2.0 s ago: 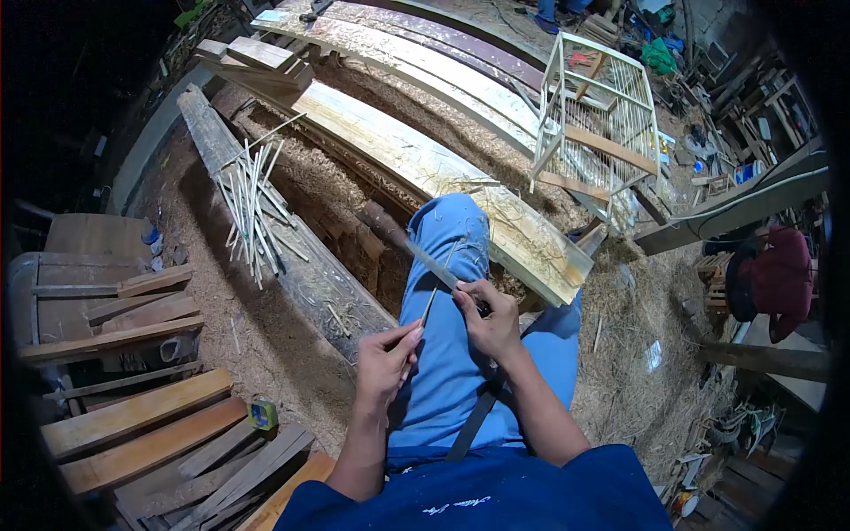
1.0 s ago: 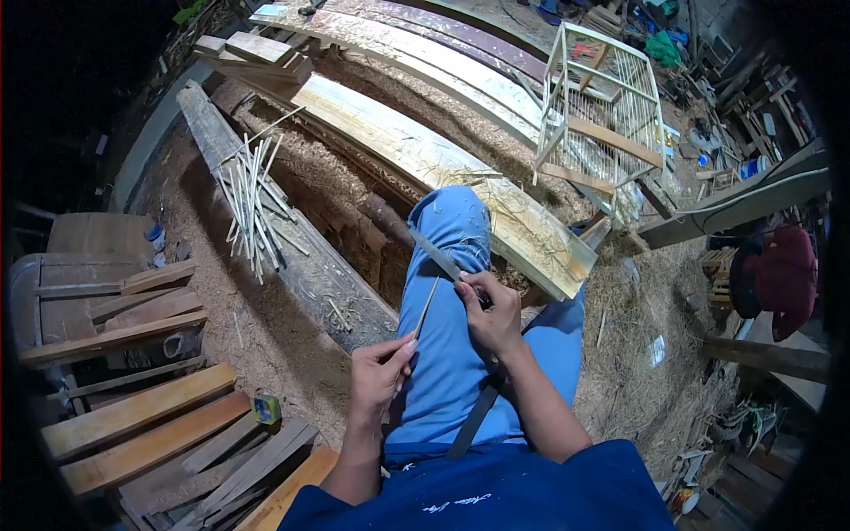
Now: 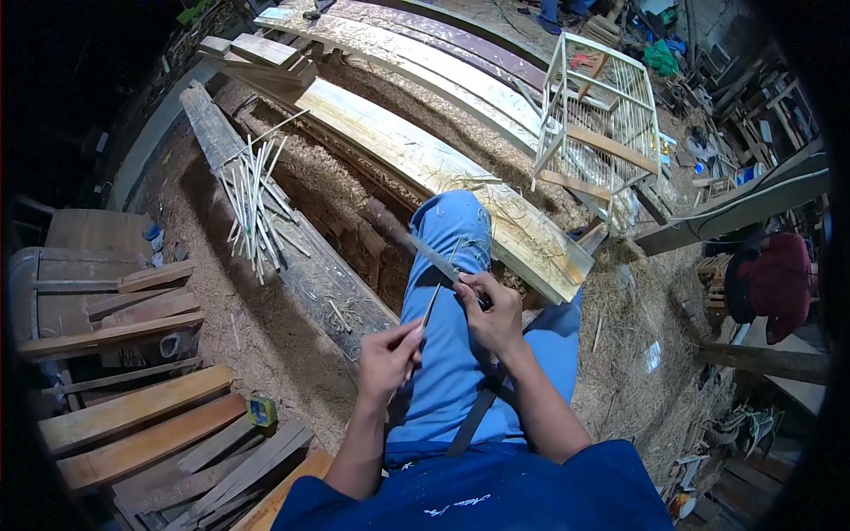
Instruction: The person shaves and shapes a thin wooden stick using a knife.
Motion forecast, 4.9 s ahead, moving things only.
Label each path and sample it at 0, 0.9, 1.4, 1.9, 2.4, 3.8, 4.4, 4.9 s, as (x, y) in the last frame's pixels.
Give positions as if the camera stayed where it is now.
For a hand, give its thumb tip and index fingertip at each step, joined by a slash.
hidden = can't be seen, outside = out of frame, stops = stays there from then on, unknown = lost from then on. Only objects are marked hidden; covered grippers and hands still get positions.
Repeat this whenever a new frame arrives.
thin wooden stick: (429, 308) (445, 266) (436, 290) (438, 287) (446, 268) (438, 275) (430, 288) (422, 307)
left hand: (419, 330)/(421, 322) (434, 293)/(438, 284) (424, 321)/(427, 311) (429, 314)/(431, 302) (430, 298)/(434, 290) (419, 308)/(422, 296) (416, 310)/(421, 299) (404, 335)/(411, 323)
right hand: (459, 287)/(463, 280) (454, 281)/(461, 274) (455, 280)/(461, 273) (458, 294)/(455, 273) (452, 302)/(442, 272) (450, 299)/(441, 271) (451, 290)/(440, 262) (452, 291)/(444, 264)

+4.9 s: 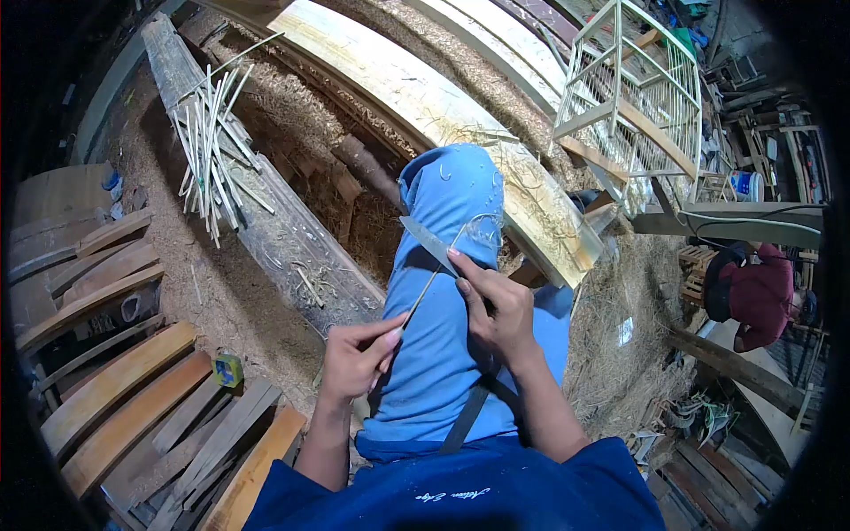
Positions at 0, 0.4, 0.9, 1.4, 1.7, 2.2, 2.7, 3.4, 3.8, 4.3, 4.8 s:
steel-bladed knife: (444, 255) (440, 257) (446, 254) (452, 256) (441, 268) (443, 262) (454, 253) (465, 248) (450, 262) (486, 224) (447, 264)
thin wooden stick: (420, 299) (423, 290) (416, 305) (440, 269) (446, 260) (433, 278) (421, 302) (450, 260) (453, 255) (441, 288) (444, 275)
left hand: (396, 336)/(405, 318) (404, 320)/(410, 307) (393, 339)/(400, 323) (427, 301)/(431, 277) (434, 297)/(428, 278) (424, 313)/(420, 296) (406, 343)/(405, 328) (443, 281)/(444, 276) (440, 285)/(442, 281) (424, 318)/(429, 308) (428, 308)/(434, 299)
right hand: (460, 283)/(454, 252) (462, 284)/(452, 253) (464, 282)/(457, 252) (486, 286)/(470, 256) (463, 299)/(453, 264) (467, 293)/(457, 260) (477, 282)/(468, 253) (485, 278)/(479, 252) (477, 284)/(467, 265) (500, 251)/(500, 230) (462, 287)/(464, 269)

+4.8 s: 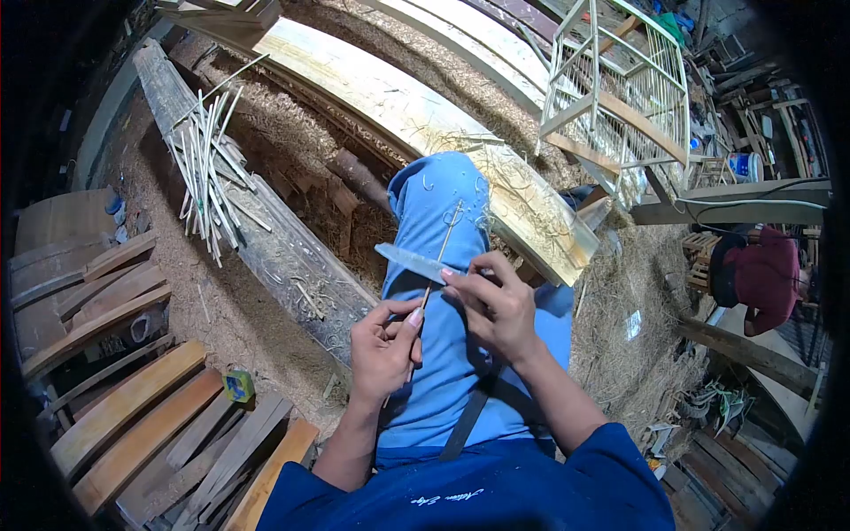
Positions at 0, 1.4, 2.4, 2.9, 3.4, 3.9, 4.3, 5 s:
steel-bladed knife: (433, 271) (430, 288) (436, 276) (456, 257) (521, 224) (501, 259) (451, 282) (446, 281)
right hand: (449, 293)/(449, 275) (451, 309)/(447, 293) (452, 296)/(450, 281) (472, 277)/(470, 260) (524, 230)/(522, 218) (508, 281)/(501, 255) (469, 315)/(463, 288) (458, 307)/(460, 287)

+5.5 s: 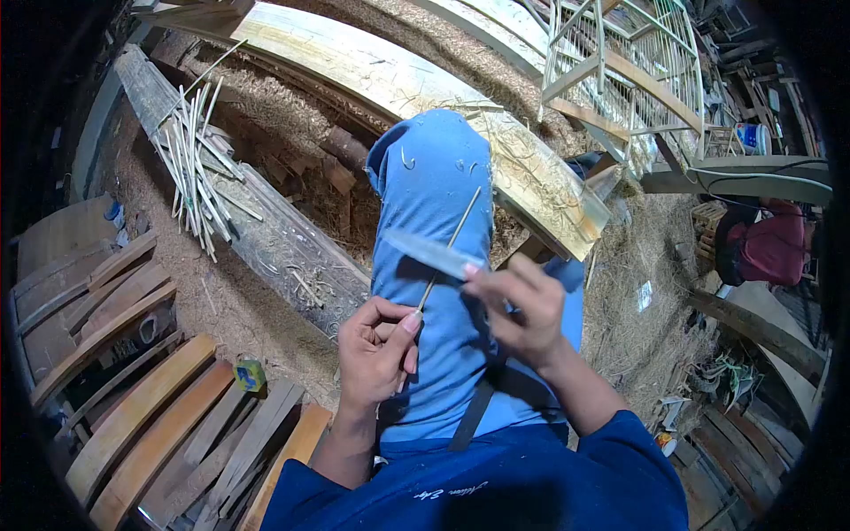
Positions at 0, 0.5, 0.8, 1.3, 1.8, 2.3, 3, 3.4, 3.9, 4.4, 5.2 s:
steel-bladed knife: (452, 263) (456, 262) (479, 232) (455, 277) (448, 297) (449, 288) (479, 255) (443, 299) (446, 292) (530, 222) (409, 277)
thin wooden stick: (436, 275) (437, 286) (440, 284) (442, 280) (444, 280) (446, 279) (445, 280) (444, 279) (444, 278) (431, 276) (405, 265)
left hand: (414, 315)/(412, 318) (411, 328)/(412, 329) (413, 329)/(412, 331) (417, 328)/(417, 330) (417, 326)/(417, 330) (418, 326)/(421, 330) (418, 325)/(422, 334) (417, 324)/(421, 330) (416, 324)/(421, 329) (409, 311)/(414, 317) (390, 299)/(390, 296)
right hand: (469, 293)/(470, 271) (478, 295)/(472, 275) (491, 266)/(493, 242) (479, 308)/(473, 289) (474, 319)/(468, 300) (480, 308)/(469, 294) (495, 291)/(492, 271) (477, 314)/(470, 297) (471, 314)/(467, 299) (530, 245)/(533, 229) (422, 298)/(430, 291)

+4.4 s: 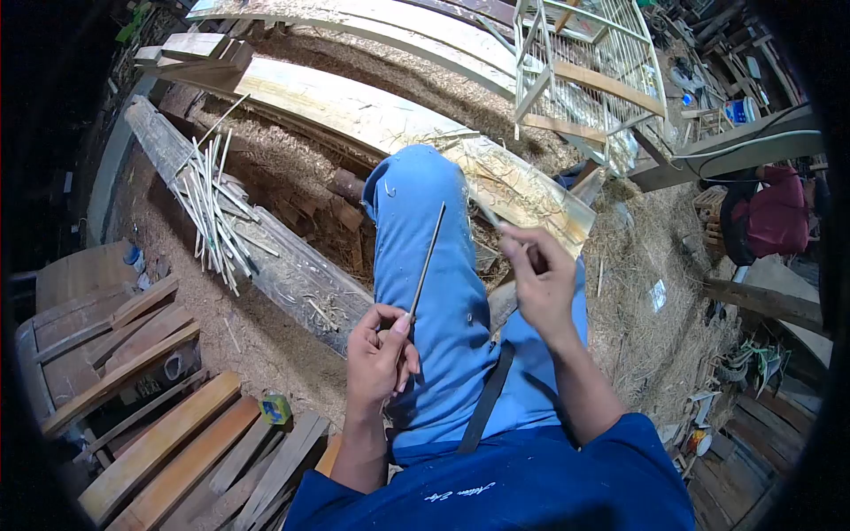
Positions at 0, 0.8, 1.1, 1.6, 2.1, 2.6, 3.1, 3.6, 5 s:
steel-bladed knife: (499, 227) (403, 289) (409, 285) (414, 275) (418, 277) (423, 266) (473, 248) (448, 278) (421, 269)
thin wooden stick: (420, 284) (399, 279) (395, 321) (414, 261) (410, 282) (402, 324) (407, 305) (420, 266) (415, 252)
left hand: (403, 316)/(409, 321) (389, 309)/(390, 307) (381, 354)/(384, 352) (406, 288)/(403, 284) (400, 318)/(402, 311) (389, 363)/(392, 358) (393, 338)/(397, 331) (405, 297)/(408, 296) (405, 279)/(404, 284)
right hand: (503, 248)/(504, 233) (416, 305)/(422, 298) (420, 302)/(425, 297) (428, 293)/(433, 285) (428, 293)/(436, 287) (432, 284)/(438, 278) (476, 268)/(469, 238) (470, 310)/(457, 280) (465, 311)/(435, 275)

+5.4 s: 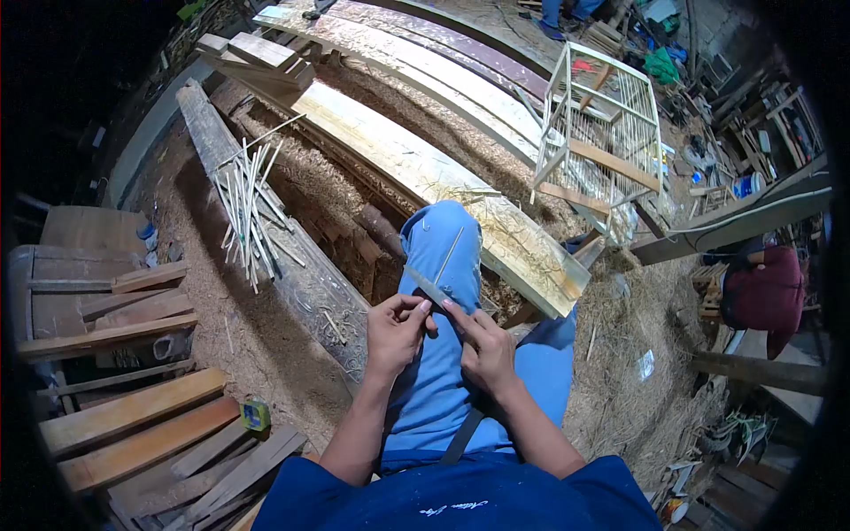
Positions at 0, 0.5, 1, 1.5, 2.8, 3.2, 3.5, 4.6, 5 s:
steel-bladed knife: (438, 296) (438, 290) (437, 284) (442, 286) (451, 265) (478, 258) (449, 264) (449, 255) (446, 256)
thin wooden stick: (436, 281) (411, 342) (442, 278) (423, 338) (422, 338) (437, 293) (445, 271) (426, 308) (439, 266)
left hand: (427, 302)/(429, 304) (404, 360)/(407, 354) (435, 294)/(441, 293) (418, 356)/(423, 344) (411, 358)/(417, 344) (439, 293)/(443, 280) (447, 277)/(445, 272) (428, 305)/(434, 297) (434, 274)/(439, 270)
right hand: (472, 336)/(449, 303) (473, 333)/(452, 297) (466, 319)/(451, 288) (466, 318)/(454, 291) (471, 291)/(464, 267) (492, 277)/(488, 250) (479, 292)/(462, 266) (472, 286)/(460, 255) (470, 287)/(457, 256)

